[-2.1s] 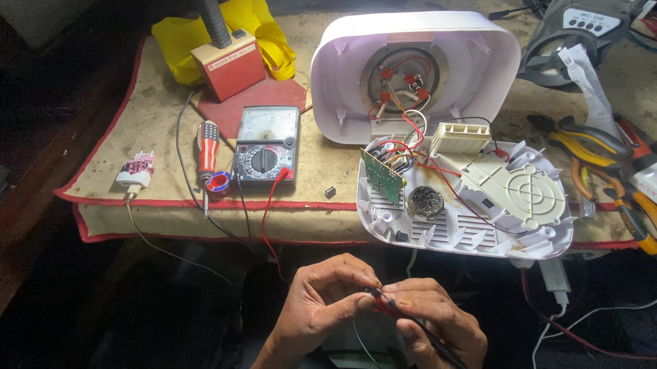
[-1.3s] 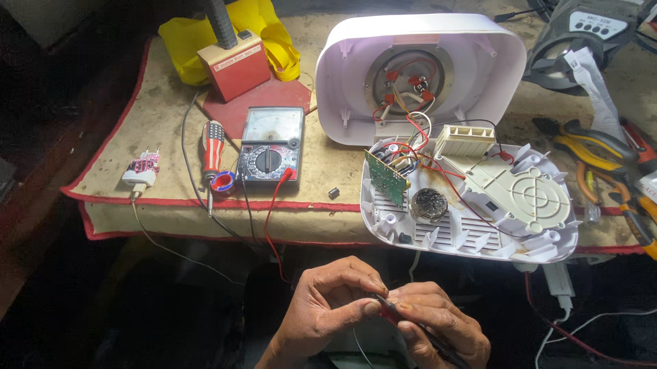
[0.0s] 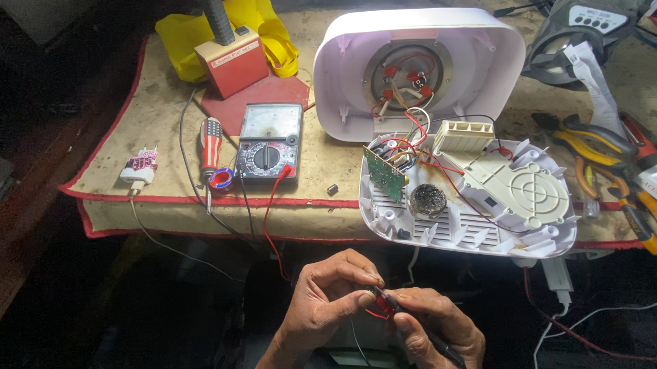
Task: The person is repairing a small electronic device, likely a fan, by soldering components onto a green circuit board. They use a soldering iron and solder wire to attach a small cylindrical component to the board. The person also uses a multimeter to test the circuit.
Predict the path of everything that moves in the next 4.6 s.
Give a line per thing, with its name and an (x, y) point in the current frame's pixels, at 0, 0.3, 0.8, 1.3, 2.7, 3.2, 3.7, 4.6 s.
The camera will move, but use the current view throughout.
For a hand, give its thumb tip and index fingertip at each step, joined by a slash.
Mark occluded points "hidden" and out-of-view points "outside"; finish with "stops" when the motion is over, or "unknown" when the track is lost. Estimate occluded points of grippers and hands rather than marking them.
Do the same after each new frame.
left hand: (371, 298)/(375, 286) (372, 298)/(376, 286) (370, 298)/(374, 286) (371, 296)/(373, 279) (371, 307)/(369, 292) (369, 308)/(369, 294) (369, 307)/(367, 293) (365, 305)/(364, 293)
right hand: (401, 324)/(396, 302) (400, 323)/(395, 302) (398, 323)/(393, 304) (386, 322)/(395, 305) (400, 323)/(397, 304) (397, 322)/(395, 304) stops

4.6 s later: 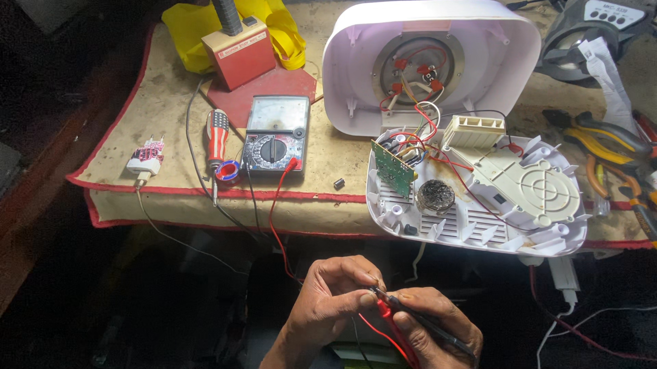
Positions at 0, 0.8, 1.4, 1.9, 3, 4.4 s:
red multimeter probe: (385, 310) (385, 308) (386, 296) (383, 296) (390, 302) (391, 307)
left hand: (372, 299)/(370, 287) (372, 298)/(371, 286) (369, 286)/(369, 270) (371, 287)/(369, 276) (375, 294)/(375, 284) (378, 299)/(378, 287)
right hand: (399, 321)/(397, 303) (398, 318)/(397, 301) (393, 317)/(403, 303) (389, 314)/(400, 304) (413, 318)/(406, 294) (410, 321)/(402, 299)

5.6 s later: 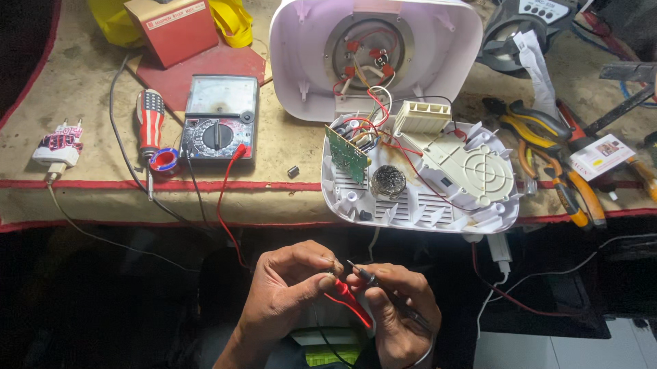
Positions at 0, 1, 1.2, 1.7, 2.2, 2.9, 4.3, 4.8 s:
red multimeter probe: (345, 291) (363, 275) (357, 277) (342, 281) (341, 282) (344, 281) (344, 286) (342, 286)
black multimeter probe: (395, 300) (373, 304) (370, 306) (363, 322) (362, 322) (361, 324) (355, 319) (354, 325)
right hand: (374, 295)/(377, 276) (345, 306)/(355, 293) (344, 304)/(349, 297) (364, 302)/(353, 284) (362, 304)/(351, 284) (359, 305)/(353, 283) (330, 307)/(336, 298) (335, 307)/(334, 291)

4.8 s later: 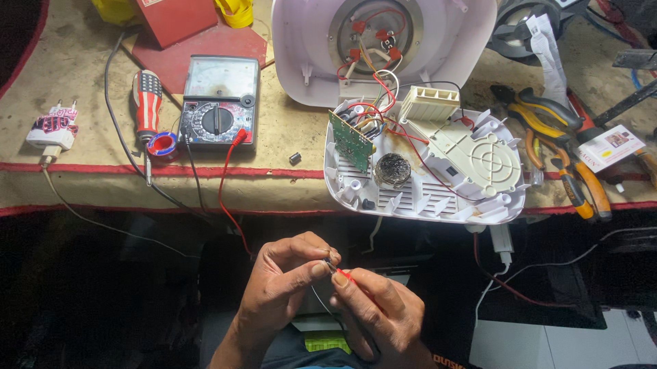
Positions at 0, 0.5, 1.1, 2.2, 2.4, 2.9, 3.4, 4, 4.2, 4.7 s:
black multimeter probe: (356, 315) (377, 305) (385, 305) stops
right hand: (337, 296)/(336, 280) (351, 287)/(356, 272) (358, 293)/(357, 274) stops

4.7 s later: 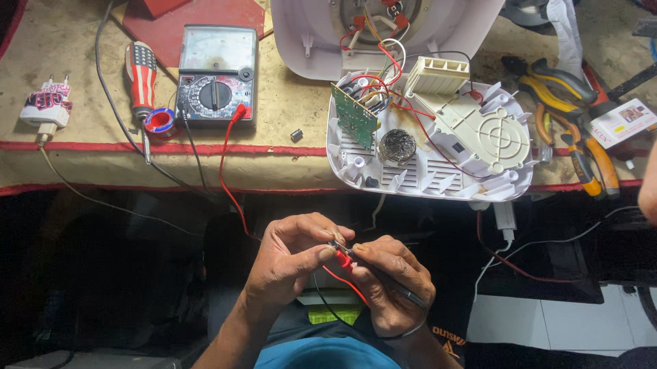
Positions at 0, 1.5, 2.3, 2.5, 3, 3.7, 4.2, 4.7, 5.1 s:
small black cylindrical capacitor: (333, 244) (331, 244) (335, 244) (336, 245) (336, 245) (338, 246) (338, 242) (315, 194) (299, 158)
small black cylindrical capacitor: (297, 135) (297, 135) (297, 135) (297, 135) (297, 135) (297, 135) (297, 135) (297, 135) (304, 156)
left hand: (332, 252)/(328, 242) (330, 255)/(324, 242) (332, 253)/(328, 241) (333, 255)/(329, 243) (335, 254)/(331, 244) (336, 255)/(331, 244) (336, 251)/(334, 241) (285, 112)/(288, 121) (300, 125)/(295, 115)
right hand: (359, 271)/(356, 251) (355, 271)/(353, 255) (360, 270)/(359, 251) (359, 271)/(358, 249) (360, 271)/(357, 250) (358, 273)/(354, 253) (354, 273)/(352, 260) (356, 272)/(349, 263) (359, 270)/(353, 260)

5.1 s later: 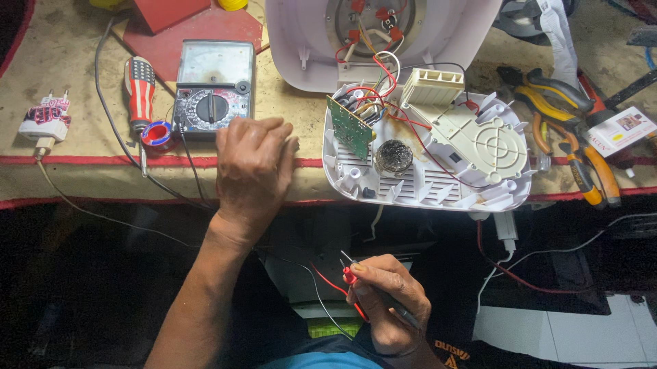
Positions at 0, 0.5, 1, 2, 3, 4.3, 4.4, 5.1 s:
small black cylindrical capacitor: (294, 172) (275, 129) stops
small black cylindrical capacitor: (301, 170) (310, 197) (319, 226) (342, 250) (341, 259) (334, 258) stops
left hand: (296, 138)/(291, 128) (296, 150)/(297, 145) (315, 239)/(319, 222) (336, 262)/(337, 245) (339, 270)/(333, 254) (333, 269)/(327, 254) stops
right hand: (357, 286)/(350, 275) (359, 283)/(353, 275) (360, 279)/(359, 266) (358, 277)/(358, 263) (363, 292)/(363, 275) (359, 297)/(349, 289) (356, 297)/(349, 287) (355, 295)/(361, 282)

